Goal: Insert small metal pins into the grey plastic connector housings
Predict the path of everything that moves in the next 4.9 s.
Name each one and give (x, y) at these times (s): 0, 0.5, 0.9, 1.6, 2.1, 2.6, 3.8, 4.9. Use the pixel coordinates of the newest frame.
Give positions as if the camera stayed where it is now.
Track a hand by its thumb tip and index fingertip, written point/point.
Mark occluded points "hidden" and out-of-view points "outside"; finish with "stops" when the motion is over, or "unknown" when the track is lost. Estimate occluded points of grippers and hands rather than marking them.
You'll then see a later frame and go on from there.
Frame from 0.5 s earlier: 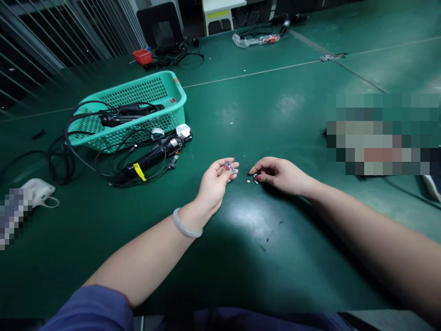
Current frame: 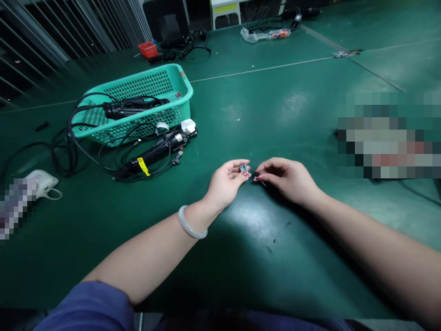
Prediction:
grey plastic connector housing: (245, 169) (250, 172) (246, 168) (252, 171) (253, 172) (253, 173) (246, 170) (247, 170)
left hand: (250, 173)/(250, 163) (259, 180)/(259, 166) (253, 175)/(252, 161) (257, 179)/(257, 160) (256, 179)/(257, 161) (255, 179)/(259, 167) (251, 175)/(246, 165) (254, 173)/(243, 167)
right hand: (256, 176)/(256, 174) (258, 176)/(252, 180) (257, 173)/(254, 169) (257, 172)/(255, 172) (256, 172)/(256, 174) (255, 174)/(257, 176) (262, 180)/(259, 183) (260, 169)/(256, 166)

